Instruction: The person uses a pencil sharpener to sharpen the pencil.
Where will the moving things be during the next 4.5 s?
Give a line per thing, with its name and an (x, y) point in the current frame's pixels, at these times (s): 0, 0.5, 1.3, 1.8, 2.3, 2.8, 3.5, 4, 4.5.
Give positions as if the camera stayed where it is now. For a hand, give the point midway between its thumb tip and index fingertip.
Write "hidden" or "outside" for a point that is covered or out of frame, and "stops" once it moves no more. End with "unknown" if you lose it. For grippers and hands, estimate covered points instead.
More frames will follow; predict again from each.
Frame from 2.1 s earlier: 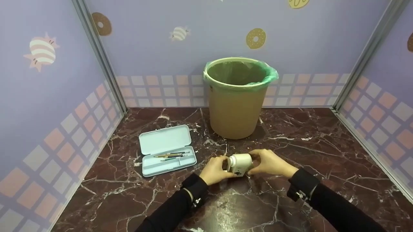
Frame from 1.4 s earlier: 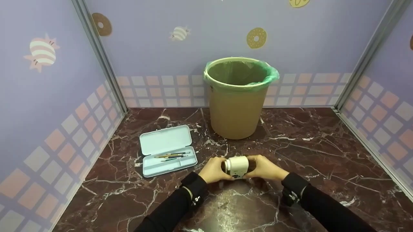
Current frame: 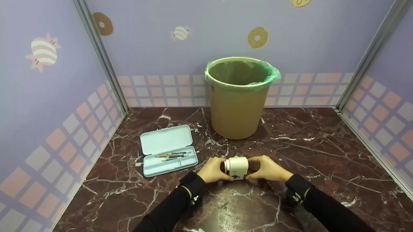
clear plastic shavings drawer: (248, 169) (256, 169) (265, 154) (278, 95) (270, 70) (254, 73) hidden hidden hidden
right hand: (242, 168) (250, 168) (266, 151) (280, 95) (270, 68) (254, 71) (238, 71) (237, 73) (243, 66)

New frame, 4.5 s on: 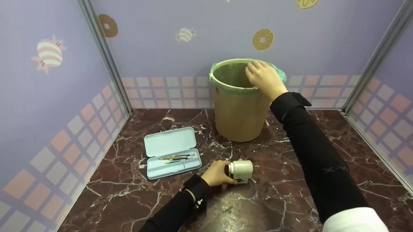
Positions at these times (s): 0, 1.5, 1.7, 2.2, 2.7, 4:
clear plastic shavings drawer: hidden (271, 81) (276, 90) (271, 138) (264, 173) (257, 173)
right hand: (249, 68) (273, 80) (277, 91) (274, 139) (265, 170) (253, 172)

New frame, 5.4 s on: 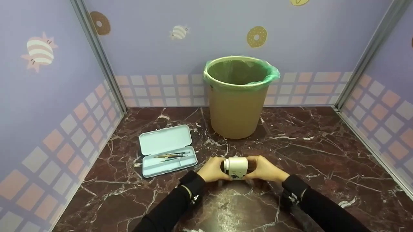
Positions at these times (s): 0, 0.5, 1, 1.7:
white pencil sharpener: (237, 167) (254, 158) (287, 147) hidden
left hand: (229, 171) (220, 152) (210, 130) unknown
right hand: (238, 169) (257, 160) (288, 151) unknown

